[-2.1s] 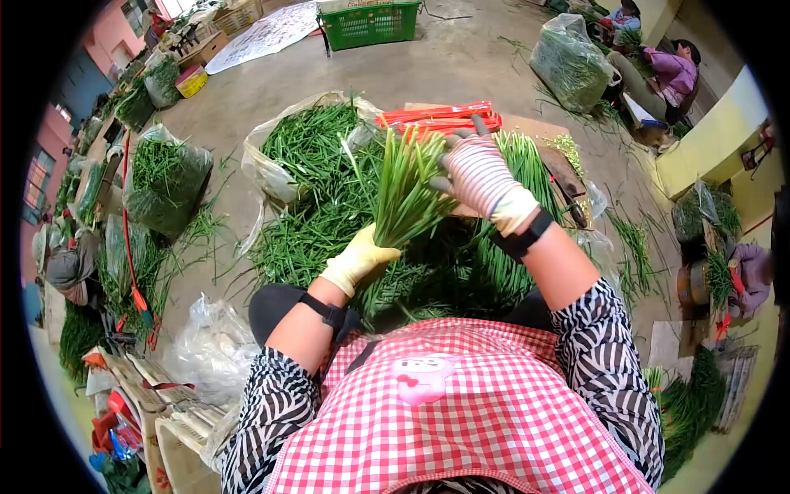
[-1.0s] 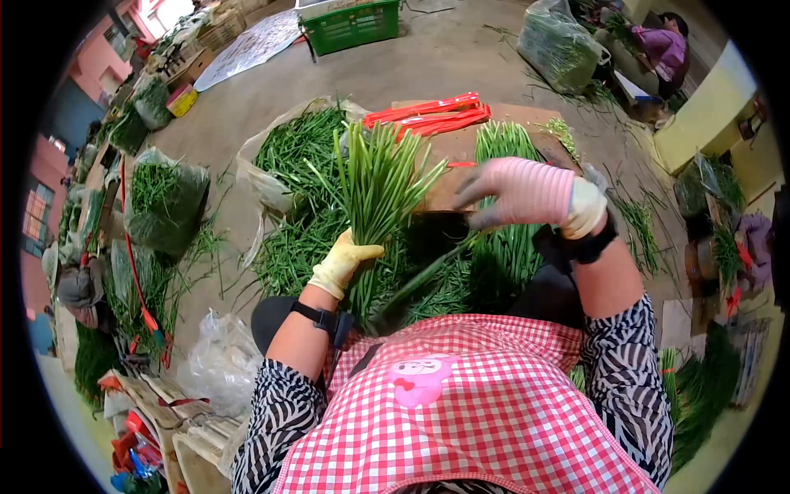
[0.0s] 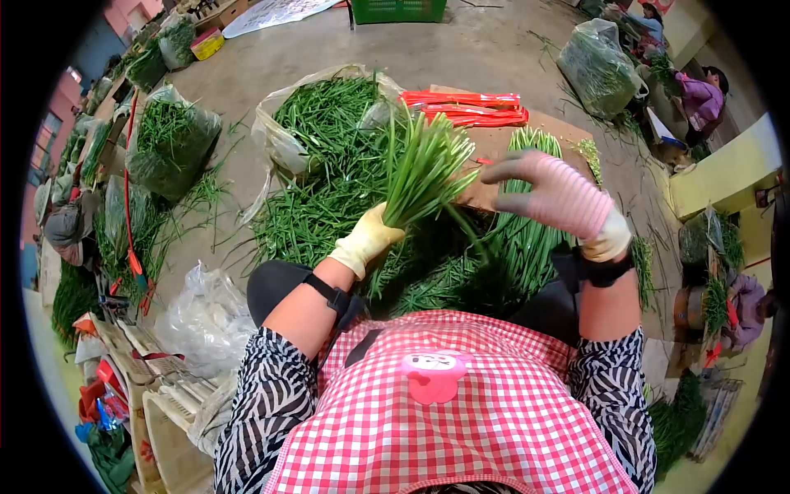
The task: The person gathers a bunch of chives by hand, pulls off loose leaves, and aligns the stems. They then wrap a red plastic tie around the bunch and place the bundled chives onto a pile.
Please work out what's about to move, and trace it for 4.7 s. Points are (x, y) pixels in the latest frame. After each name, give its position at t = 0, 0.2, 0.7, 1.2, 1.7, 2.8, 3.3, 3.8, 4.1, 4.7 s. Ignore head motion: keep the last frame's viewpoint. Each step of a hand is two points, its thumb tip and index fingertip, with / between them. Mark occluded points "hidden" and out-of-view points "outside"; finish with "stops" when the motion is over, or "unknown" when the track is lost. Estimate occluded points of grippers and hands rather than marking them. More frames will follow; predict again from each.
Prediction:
bunch of green chives: (412, 188) (419, 193) (410, 196) (414, 195) (408, 196) (420, 205) (405, 194) (408, 191) (395, 187) (406, 186)
left hand: (406, 236)/(410, 211) (410, 235)/(415, 209) (408, 238)/(413, 214) (416, 243)/(426, 222) (407, 248)/(421, 231) (416, 253)/(425, 238) (406, 239)/(419, 224) (413, 232)/(422, 221) (404, 224)/(417, 210) (412, 232)/(419, 209)
right hand: (500, 186)/(497, 167) (460, 158)/(471, 139) (534, 111)/(539, 112) (484, 166)/(466, 145) (521, 186)/(505, 167) (484, 179)/(489, 175) (600, 125)/(592, 119) (461, 158)/(469, 153) (517, 210)/(503, 179) (458, 203)/(452, 174)

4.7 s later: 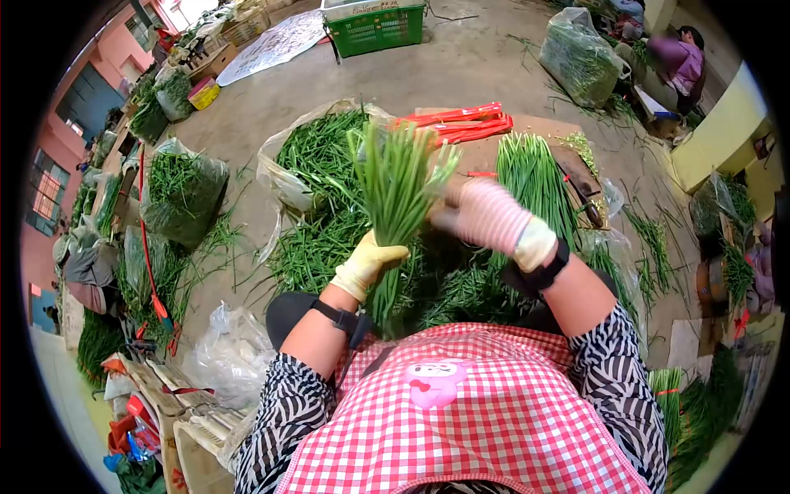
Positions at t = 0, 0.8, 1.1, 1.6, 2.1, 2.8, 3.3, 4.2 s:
bunch of green chives: (396, 210) (383, 211) (367, 198) (429, 170) (496, 186) (475, 194) (466, 196) (487, 271)
left hand: (408, 251)/(412, 229) (401, 241)/(409, 222) (380, 234)/(394, 217) (439, 213)/(436, 195) (455, 190)/(446, 163) (360, 136)/(359, 151) (334, 137)/(340, 148) (475, 200)/(486, 178)
right hand: (440, 218)/(433, 192) (587, 131)/(583, 129) (478, 239)/(470, 217) (408, 193)/(414, 175) (487, 194)/(474, 189) (462, 217)/(454, 203) (458, 219)/(455, 212) (505, 274)/(508, 239)

